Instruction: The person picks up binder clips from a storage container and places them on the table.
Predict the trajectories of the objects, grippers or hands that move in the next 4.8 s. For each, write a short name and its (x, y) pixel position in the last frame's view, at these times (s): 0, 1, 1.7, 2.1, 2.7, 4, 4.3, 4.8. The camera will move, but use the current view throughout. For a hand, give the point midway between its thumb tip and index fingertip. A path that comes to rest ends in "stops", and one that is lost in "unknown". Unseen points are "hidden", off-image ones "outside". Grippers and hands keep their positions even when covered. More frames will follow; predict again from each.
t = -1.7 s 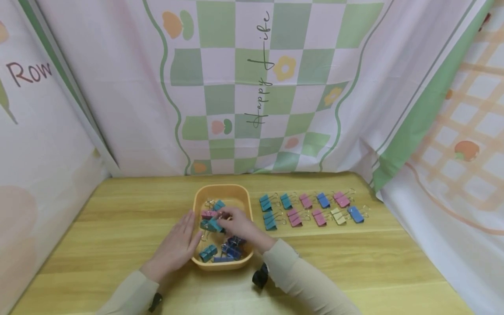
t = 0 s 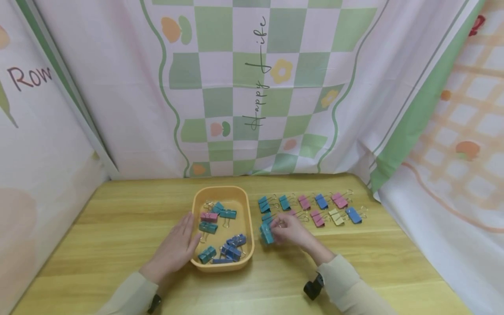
teal binder clip: (267, 232) (272, 242) stops
right hand: (282, 229) (290, 239) (296, 229) (293, 216) (269, 202) (219, 223) (216, 227) (215, 232)

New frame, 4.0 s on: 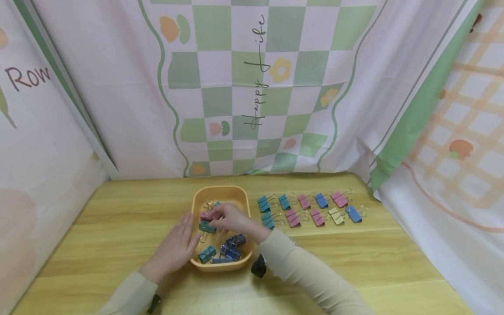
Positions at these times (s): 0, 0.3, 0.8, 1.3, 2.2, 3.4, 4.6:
teal binder clip: (207, 227) (207, 227) (203, 227) (208, 234) (222, 216) (250, 208) (292, 228)
right hand: (219, 223) (216, 227) (215, 232) (220, 229) (236, 210) (271, 198) (313, 221)

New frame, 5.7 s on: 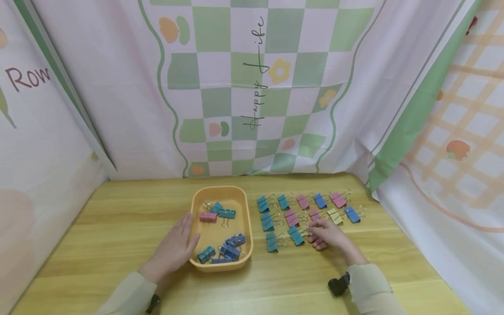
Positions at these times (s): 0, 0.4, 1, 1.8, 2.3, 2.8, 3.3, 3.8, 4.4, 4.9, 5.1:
blue binder clip: (230, 252) (230, 252) (230, 252) (230, 252) (230, 252) (230, 252) (230, 252) (228, 252) (229, 246) (231, 234) (234, 228)
right hand: (318, 228) (321, 225) (316, 208) (272, 204) (251, 219) (240, 233) (235, 242) (236, 245) (239, 237) (243, 225) (247, 219)

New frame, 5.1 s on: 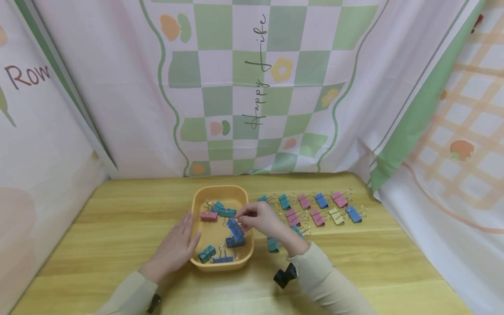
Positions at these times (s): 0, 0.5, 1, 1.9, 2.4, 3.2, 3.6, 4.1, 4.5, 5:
blue binder clip: (235, 228) (248, 219) (266, 215) (304, 217) (318, 226) (319, 235) stops
right hand: (248, 220) (263, 209) (282, 204) (323, 207) (336, 216) (336, 225) (338, 224) (339, 207) (320, 189) (278, 177)

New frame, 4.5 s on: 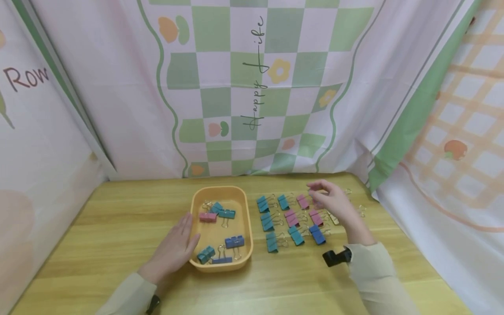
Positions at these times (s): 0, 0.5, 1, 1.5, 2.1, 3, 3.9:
pink binder clip: (208, 217) (208, 217) (208, 217) (208, 217) (208, 217) (207, 218) (211, 207)
right hand: (318, 189) (277, 177) (246, 179) (222, 192) (213, 205) (212, 213) (220, 195)

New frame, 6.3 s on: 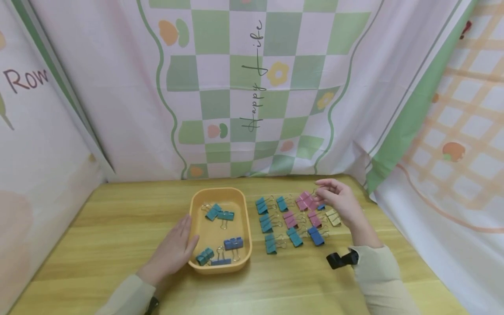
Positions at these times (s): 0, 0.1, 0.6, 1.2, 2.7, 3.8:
pink binder clip: (310, 200) (314, 202) (331, 218) (336, 234) (336, 234) hidden
right hand: (325, 187) (330, 190) (348, 204) (354, 219) (351, 197) (294, 190)

